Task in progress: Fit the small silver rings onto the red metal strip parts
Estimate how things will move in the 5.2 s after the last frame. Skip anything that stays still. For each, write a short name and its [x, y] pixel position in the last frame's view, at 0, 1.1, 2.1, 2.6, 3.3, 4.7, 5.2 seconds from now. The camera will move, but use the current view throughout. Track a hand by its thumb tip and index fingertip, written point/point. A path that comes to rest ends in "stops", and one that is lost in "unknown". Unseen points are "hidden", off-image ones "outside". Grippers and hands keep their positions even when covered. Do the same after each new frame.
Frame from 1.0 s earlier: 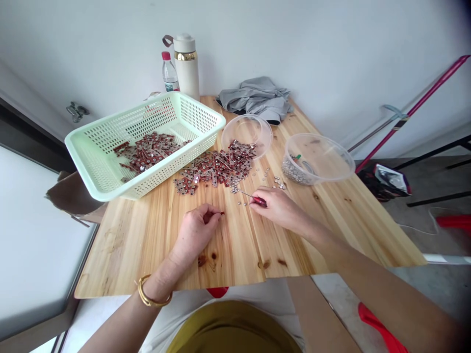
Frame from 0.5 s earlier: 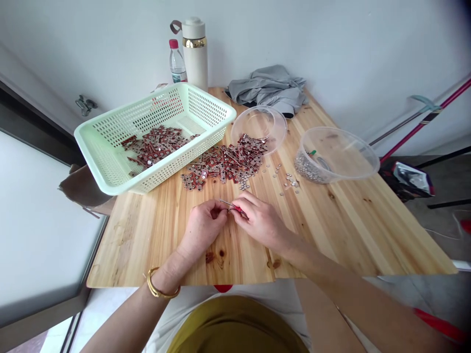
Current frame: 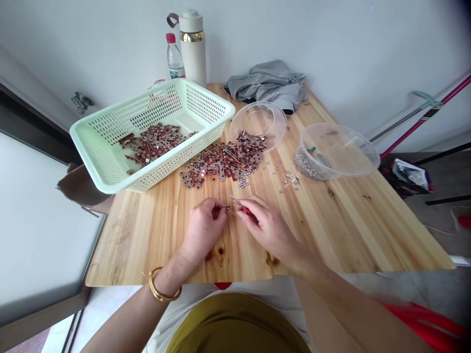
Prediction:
small red-handled screwdriver: [244, 209] [239, 217] [225, 204] [219, 203] [222, 210] [225, 219] [223, 219]
small red metal part: [225, 207] [227, 210] [214, 214] [211, 214] [210, 212] [215, 211] [215, 213]
left hand: [221, 210]/[225, 211] [220, 210]/[224, 215] [207, 215]/[211, 219] [204, 217]/[209, 220] [207, 215]/[215, 217] [208, 214]/[211, 218] [208, 214]/[211, 218]
right hand: [241, 212]/[233, 206] [244, 221]/[232, 214] [226, 206]/[226, 210] [218, 205]/[219, 209] [221, 210]/[218, 215] [230, 225]/[218, 212] [233, 227]/[217, 214]

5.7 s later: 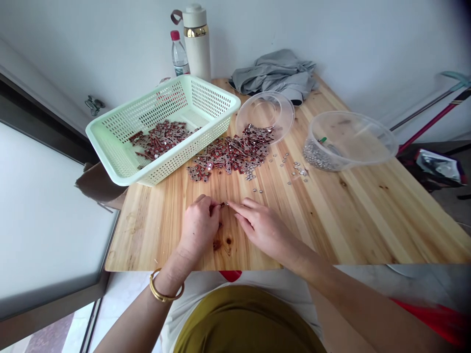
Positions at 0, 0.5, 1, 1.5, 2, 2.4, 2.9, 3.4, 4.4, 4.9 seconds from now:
small red-handled screwdriver: [236, 211] [232, 210] [265, 210] [269, 215] [283, 206] [290, 197] [266, 190] [272, 195] [271, 186] [268, 200]
left hand: [215, 207]/[218, 212] [211, 202]/[216, 205] [175, 166]/[177, 148] [198, 180]/[202, 173] [208, 187]/[207, 183] [214, 180]/[214, 184] [245, 193]/[237, 197] [241, 198]/[237, 199] [236, 204]/[237, 204] [235, 203]/[235, 204]
right hand: [240, 213]/[225, 203] [240, 214]/[226, 205] [260, 211]/[250, 200] [265, 215]/[254, 206] [277, 208]/[267, 197] [285, 199]/[276, 189] [263, 191]/[262, 195] [267, 198]/[267, 200] [269, 189]/[270, 194] [266, 199]/[265, 205]

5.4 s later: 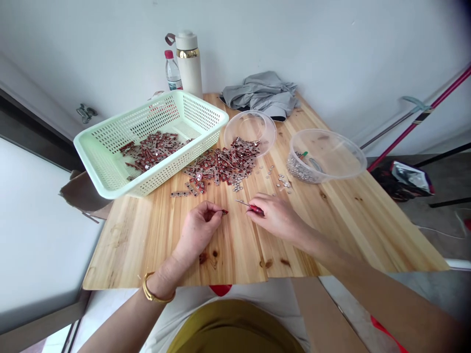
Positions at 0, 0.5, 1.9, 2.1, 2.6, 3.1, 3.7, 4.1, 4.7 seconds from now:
small red-handled screwdriver: [252, 208] [235, 212] [235, 207] [236, 210] [234, 211] [243, 202] [242, 208] [249, 211] [254, 208]
small red metal part: [224, 212] [223, 209] [222, 211] [222, 210] [222, 212] [222, 210] [219, 209] [174, 170] hidden
left hand: [222, 214]/[222, 214] [223, 213]/[221, 214] [224, 209]/[221, 211] [225, 210]/[222, 212] [224, 211]/[221, 214] [223, 210]/[220, 213] [215, 212]/[218, 211] [170, 177]/[175, 175] [203, 190]/[202, 188]
right hand: [248, 209]/[252, 215] [232, 211]/[228, 215] [228, 206]/[225, 211] [229, 209]/[224, 214] [228, 211]/[223, 215] [235, 203]/[233, 208] [234, 207]/[231, 212] [240, 208]/[237, 213] [245, 207]/[242, 211]

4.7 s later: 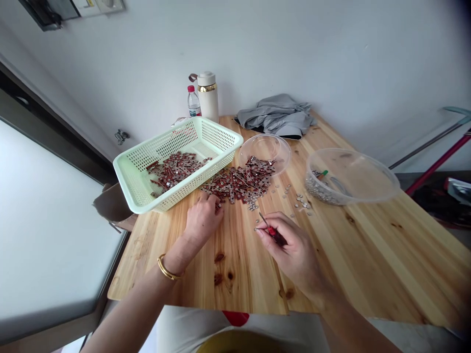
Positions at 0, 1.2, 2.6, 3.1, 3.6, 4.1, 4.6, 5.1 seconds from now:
small red-handled screwdriver: [271, 230] [249, 235] [249, 238] [256, 247] [244, 249] [243, 247] [243, 249] [269, 235]
small red metal part: hidden [239, 238] [237, 242] [234, 245] [233, 239] [232, 239] [234, 239] [202, 199]
left hand: [219, 208]/[218, 205] [233, 238]/[239, 231] [229, 240]/[236, 242] [229, 244]/[233, 246] [227, 240]/[232, 243] [226, 239]/[233, 241] [227, 239]/[233, 241] [197, 204]/[203, 198]
right hand: [261, 228]/[259, 233] [246, 236]/[247, 243] [246, 242]/[242, 240] [256, 252]/[244, 238] [251, 256]/[238, 243] [252, 261]/[239, 243] [251, 258]/[238, 244] [271, 242]/[259, 232]

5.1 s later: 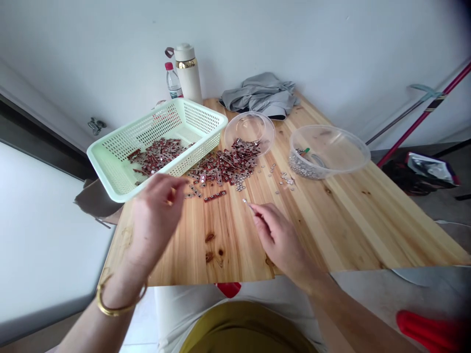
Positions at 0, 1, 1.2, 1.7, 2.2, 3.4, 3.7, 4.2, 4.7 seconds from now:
small red-handled screwdriver: [255, 211] [248, 202] [251, 206] [249, 203] [234, 203] [233, 217] [256, 190] [249, 182] [249, 196]
long red metal strip: [215, 196] [217, 204] [216, 206] [218, 210] stops
left hand: [182, 187]/[188, 180] [216, 202]/[215, 202] [211, 209]/[211, 208] [209, 215]/[211, 217] [213, 216]/[216, 215] stops
right hand: [256, 217]/[246, 208] [247, 204]/[245, 208] [248, 207]/[248, 212] [246, 206]/[246, 211] [232, 204]/[231, 209] [237, 216]/[225, 211] [248, 192]/[247, 194] [246, 188]/[246, 191] [242, 203]/[241, 202]

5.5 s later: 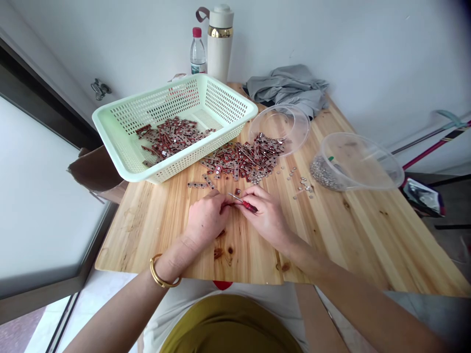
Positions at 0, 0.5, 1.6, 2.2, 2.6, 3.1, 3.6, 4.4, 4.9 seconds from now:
small red-handled screwdriver: [244, 204] [249, 214] [249, 198] [235, 207] [234, 215] [242, 215] [241, 215] [248, 212] [244, 209]
left hand: [226, 205]/[233, 204] [224, 205]/[228, 206] [224, 204]/[226, 208] stops
right hand: [239, 202]/[237, 207] [247, 211]/[236, 202] [242, 199]/[243, 202] [236, 205]/[231, 208] [239, 215]/[228, 205] [243, 218]/[233, 205] [244, 215]/[234, 205] [250, 213]/[239, 201] [255, 217]/[239, 203]

